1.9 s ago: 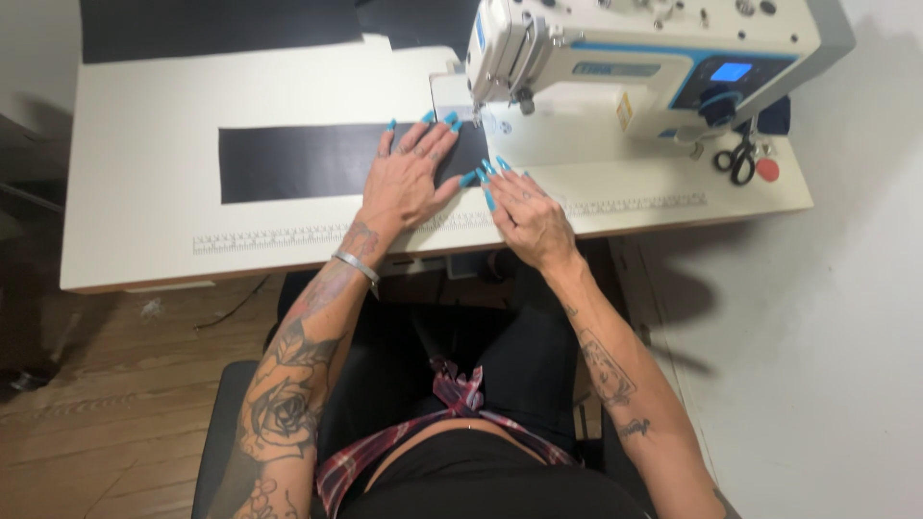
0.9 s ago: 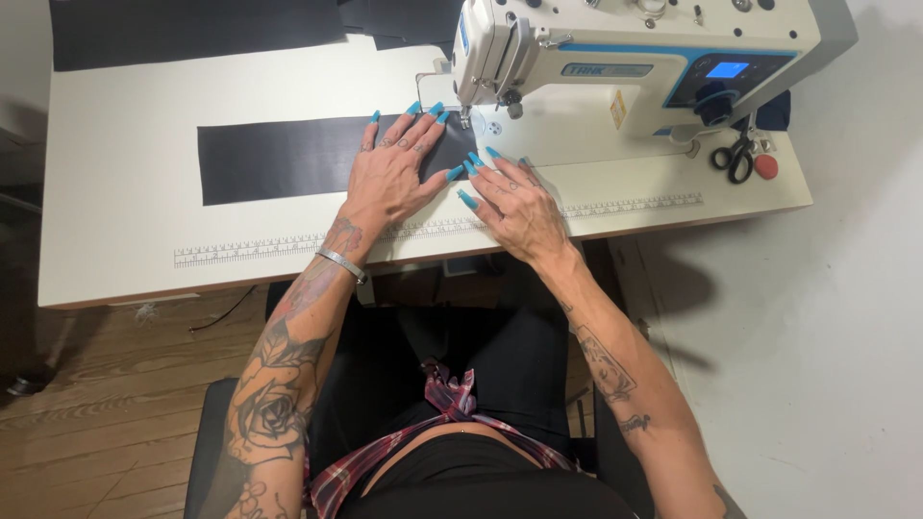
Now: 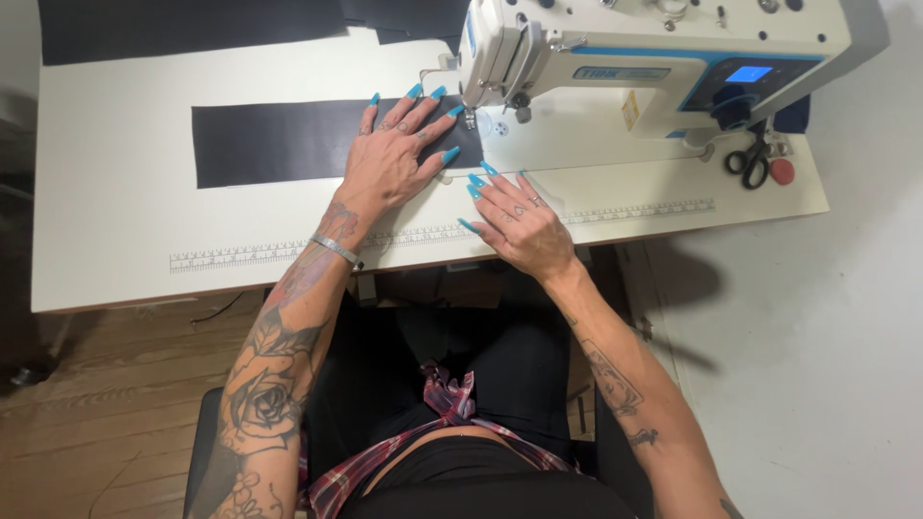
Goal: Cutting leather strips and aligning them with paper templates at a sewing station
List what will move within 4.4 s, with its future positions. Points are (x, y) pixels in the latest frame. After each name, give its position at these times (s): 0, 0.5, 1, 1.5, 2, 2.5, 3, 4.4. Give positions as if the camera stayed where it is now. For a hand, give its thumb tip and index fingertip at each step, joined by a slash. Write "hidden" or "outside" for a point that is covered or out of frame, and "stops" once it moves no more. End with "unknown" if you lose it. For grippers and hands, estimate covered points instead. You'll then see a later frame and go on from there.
black leather strip with stitched end: (335, 140) (337, 135) (336, 127) (338, 119) (334, 109) (332, 102) (329, 96) (329, 91)
left hand: (450, 151)/(453, 115) (451, 143)/(453, 107) (451, 137)/(452, 102) (447, 132)/(451, 94) (447, 122)/(451, 86) (445, 112)/(448, 77) stops
right hand: (469, 225)/(477, 201) (485, 216)/(491, 194) (653, 163)/(666, 139) (667, 158)/(690, 136) stops

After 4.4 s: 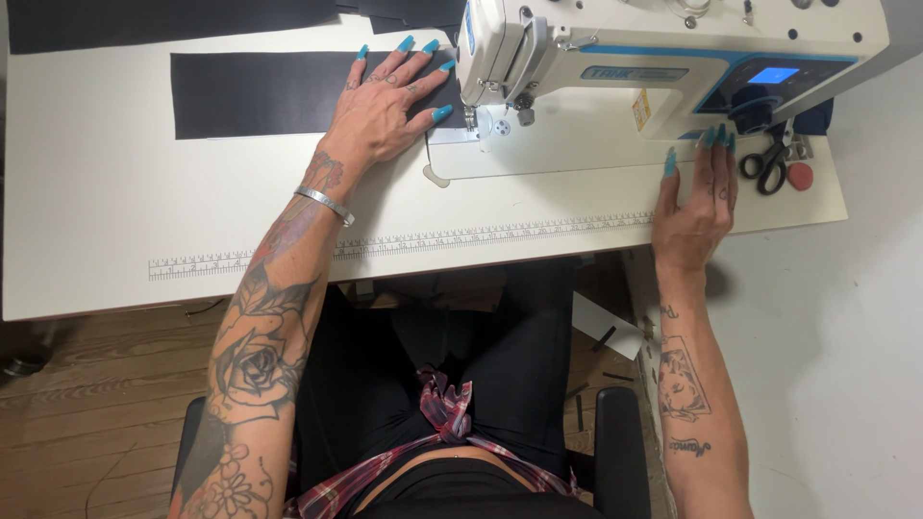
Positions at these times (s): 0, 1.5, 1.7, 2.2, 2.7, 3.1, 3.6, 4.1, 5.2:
black leather strip with stitched end: (320, 92) (321, 79) (319, 78) (312, 93) (381, 194) (434, 200) (480, 206) (502, 230) (446, 291)
black-handled scissors: (767, 161) (767, 161) (767, 161) (767, 161) (767, 161) (767, 161) (767, 161) (767, 161) (764, 205)
left hand: (442, 108)/(447, 72) (442, 97)/(449, 52) (430, 89)/(437, 39) (430, 77)/(393, 16) (425, 107)/(386, 101) (442, 172)/(425, 128) (460, 152)/(412, 133) (482, 206)/(461, 216) (428, 285)/(418, 275)
right hand: (680, 166)/(709, 143) (668, 168)/(705, 136) (654, 171)/(680, 144) (675, 188)/(697, 182) (651, 222)/(662, 212) (487, 270)/(489, 238) (507, 256)/(519, 222) (526, 269)/(547, 246) (748, 229)/(768, 246)

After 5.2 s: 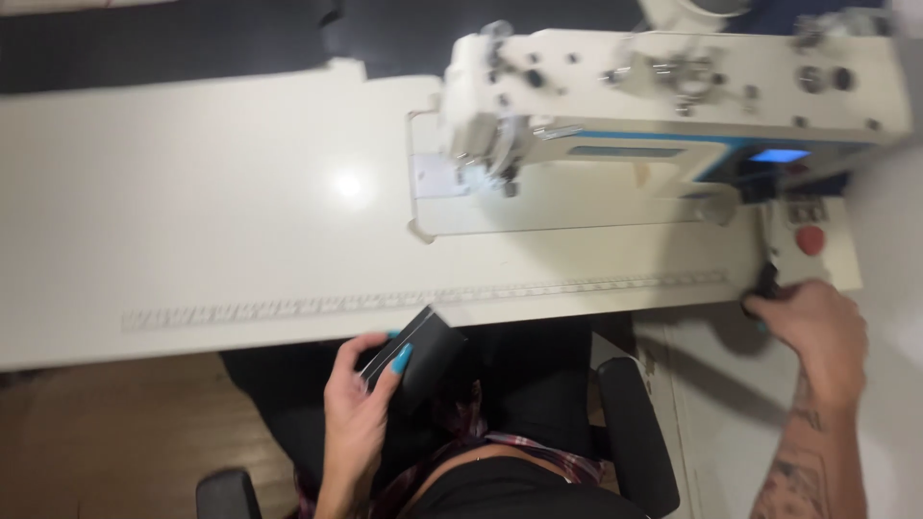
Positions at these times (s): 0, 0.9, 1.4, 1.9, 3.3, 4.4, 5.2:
black leather strip with stitched end: (418, 360) (417, 368) (417, 363) (410, 445) (382, 462) (305, 376) (175, 518)
black-handled scissors: (766, 274) (479, 350) (467, 341) (622, 318) (705, 254) stops
left hand: (399, 355)/(390, 342) (392, 359)/(396, 350) (398, 357)/(402, 347) (387, 438)/(400, 434) (348, 447)/(357, 434) (176, 366)/(174, 297) outside
right hand: (746, 299)/(768, 316) (484, 388)/(522, 379) (463, 380)/(501, 377) (645, 351)/(636, 324) (364, 354)/(350, 265) (339, 372)/(334, 360) outside

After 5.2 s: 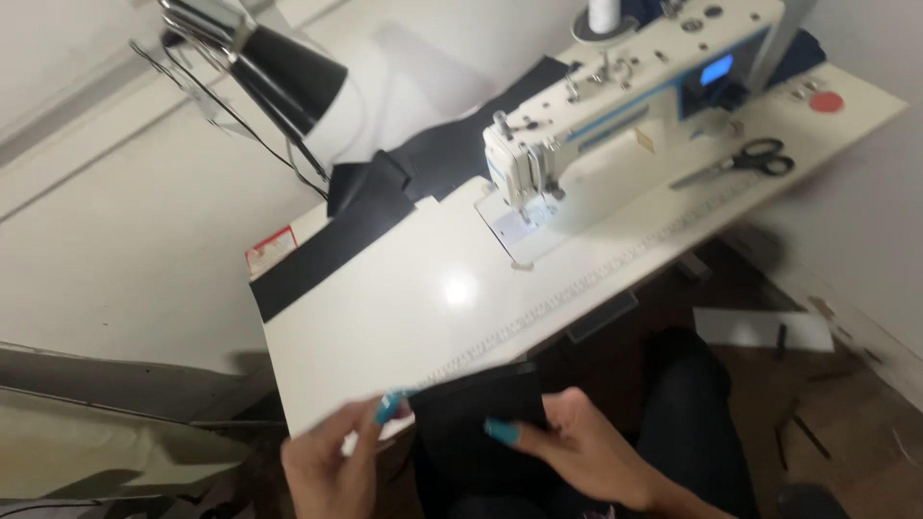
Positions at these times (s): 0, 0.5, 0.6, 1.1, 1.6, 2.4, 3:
black leather strip with stitched end: (476, 425) (484, 441) (474, 459) (458, 494) (457, 489) (565, 425) (617, 308)
left hand: (390, 407)/(398, 406) (397, 469)/(397, 413) (420, 486)/(411, 427) (412, 500)/(405, 452) outside/(395, 470) (522, 428)/(526, 400) (545, 396)/(547, 397)
right hand: (497, 431)/(541, 449) (496, 456)/(482, 463) (489, 471)/(471, 468) (477, 482)/(456, 475) (475, 491)/(456, 481) (582, 409)/(577, 380) (709, 183)/(717, 181)

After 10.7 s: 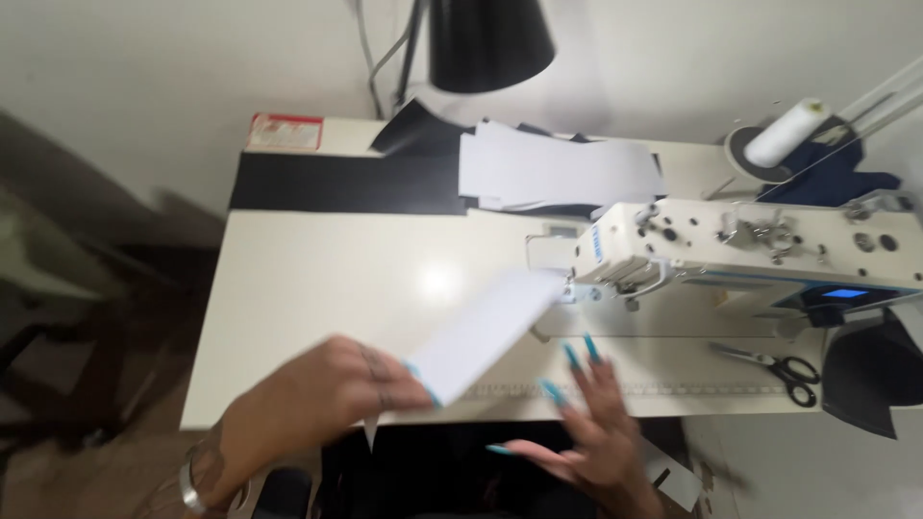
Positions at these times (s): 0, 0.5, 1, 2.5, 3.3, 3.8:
plain black leather strip: (349, 183) (344, 201) (385, 377) (404, 463) (335, 441) (358, 445)
white template strip: (483, 334) (648, 461) (772, 458) (648, 469) (391, 457) (401, 455)
left hand: (414, 408)/(437, 401) (367, 239)/(360, 194) (430, 447)/(405, 377) (391, 440)/(402, 434) (351, 491)/(352, 474) (374, 443)/(348, 509)
right hand: (512, 452)/(566, 402) (686, 513)/(678, 506) (774, 518)/(750, 464) (669, 443)/(646, 448) (408, 439)/(418, 372) (456, 419)/(464, 402)

